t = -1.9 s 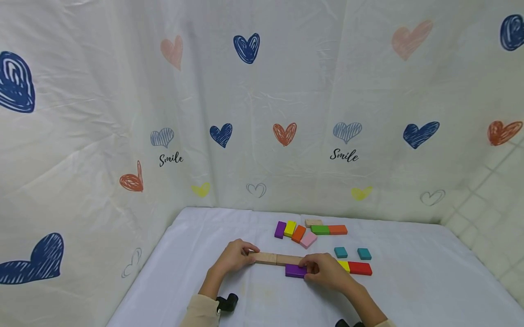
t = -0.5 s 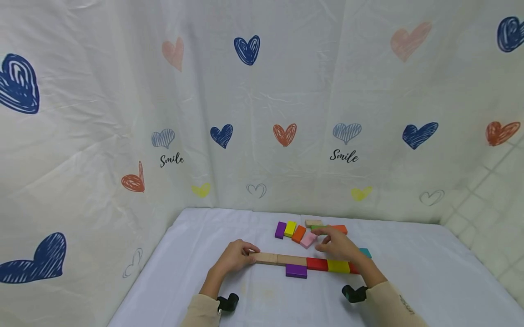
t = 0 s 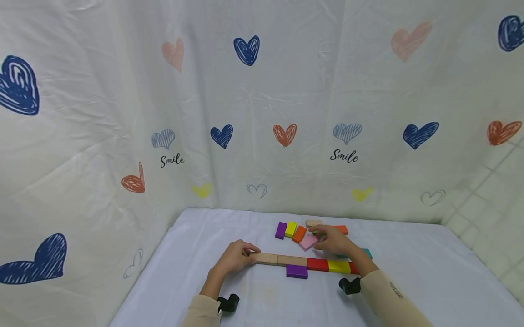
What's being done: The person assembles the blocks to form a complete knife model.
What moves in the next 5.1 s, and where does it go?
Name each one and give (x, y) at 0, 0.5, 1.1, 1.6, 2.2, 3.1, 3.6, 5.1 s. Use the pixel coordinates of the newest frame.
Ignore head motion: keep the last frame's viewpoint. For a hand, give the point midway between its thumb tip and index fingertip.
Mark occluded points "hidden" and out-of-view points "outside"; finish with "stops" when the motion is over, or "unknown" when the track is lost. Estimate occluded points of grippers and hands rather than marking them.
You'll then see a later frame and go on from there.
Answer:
pink rectangular block: (309, 242) (306, 246) (310, 244) (315, 249) (323, 267) (323, 276) (321, 275) (318, 274)
right hand: (318, 240) (317, 247) (320, 247) (326, 251) (336, 270) (336, 280) (335, 280) (332, 272)

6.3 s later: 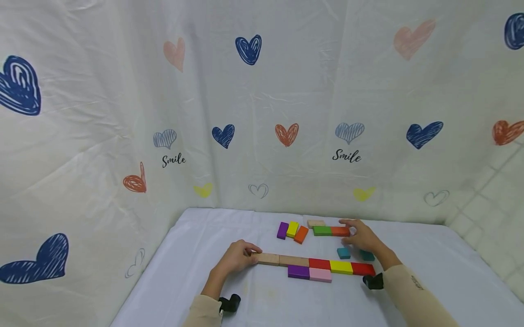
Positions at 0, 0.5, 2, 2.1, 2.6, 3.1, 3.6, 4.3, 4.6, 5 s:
orange rectangular block: (341, 231) (343, 234) (346, 278) stops
right hand: (348, 233) (351, 237) (352, 280) (351, 281) (353, 282) (355, 283) (353, 281) (367, 255) (374, 251) (376, 252)

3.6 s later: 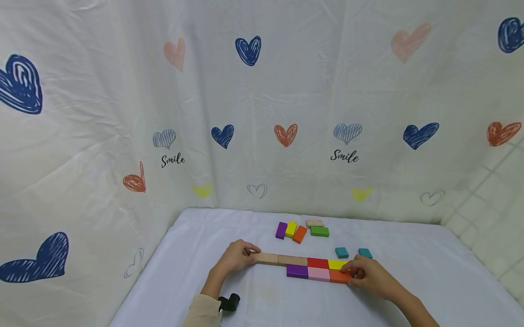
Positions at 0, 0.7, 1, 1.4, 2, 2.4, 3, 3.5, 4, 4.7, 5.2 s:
small teal square block: (365, 253) (365, 253) (365, 253) (365, 253) (363, 253) (364, 252) (370, 252) (369, 262) (361, 275) (359, 278) (359, 279)
right hand: (351, 280) (365, 254) (372, 251) (374, 251) (372, 254) (372, 254) (376, 255) (375, 265) (368, 277) (366, 281) (365, 281)

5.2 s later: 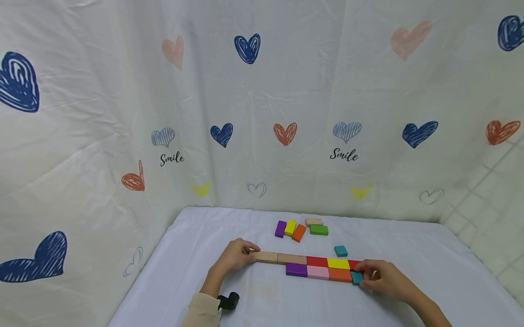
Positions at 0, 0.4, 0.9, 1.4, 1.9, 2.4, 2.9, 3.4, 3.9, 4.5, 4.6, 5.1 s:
green rectangular block: (318, 230) (318, 230) (318, 230) (318, 230) (318, 230) (319, 230) (318, 232) (319, 234) (323, 247) (316, 273) (313, 276) (302, 283)
right hand: (364, 279) (364, 279) (365, 275) (346, 245) (332, 231) (331, 233) (329, 234) (328, 236) (332, 250) (324, 275) (322, 278) (311, 287)

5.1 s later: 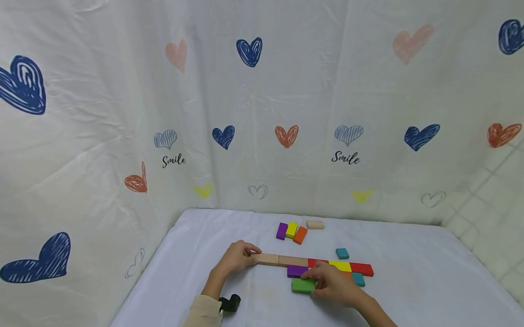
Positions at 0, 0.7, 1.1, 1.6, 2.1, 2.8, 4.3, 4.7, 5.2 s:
orange rectangular block: (300, 235) (300, 235) (300, 235) (300, 235) (300, 235) (300, 235) (299, 244) (301, 241) (316, 250)
right hand: (313, 290) (310, 288) (310, 288) (309, 287) (309, 287) (311, 242) (309, 244) (312, 242) (327, 253)

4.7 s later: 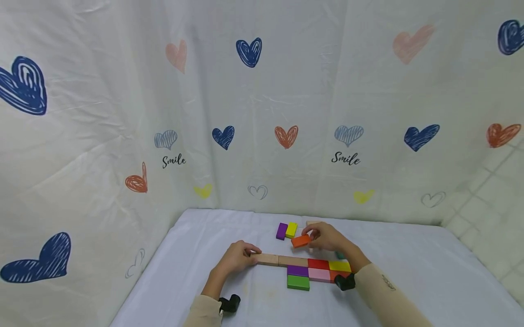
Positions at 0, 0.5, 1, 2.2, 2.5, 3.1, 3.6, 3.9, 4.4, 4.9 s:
orange rectangular block: (301, 241) (315, 251) (329, 272) (325, 286) (324, 286) stops
right hand: (311, 242) (327, 253) (341, 276) (337, 290) (336, 290) (333, 286) (310, 241) (303, 230) (299, 228) (297, 230)

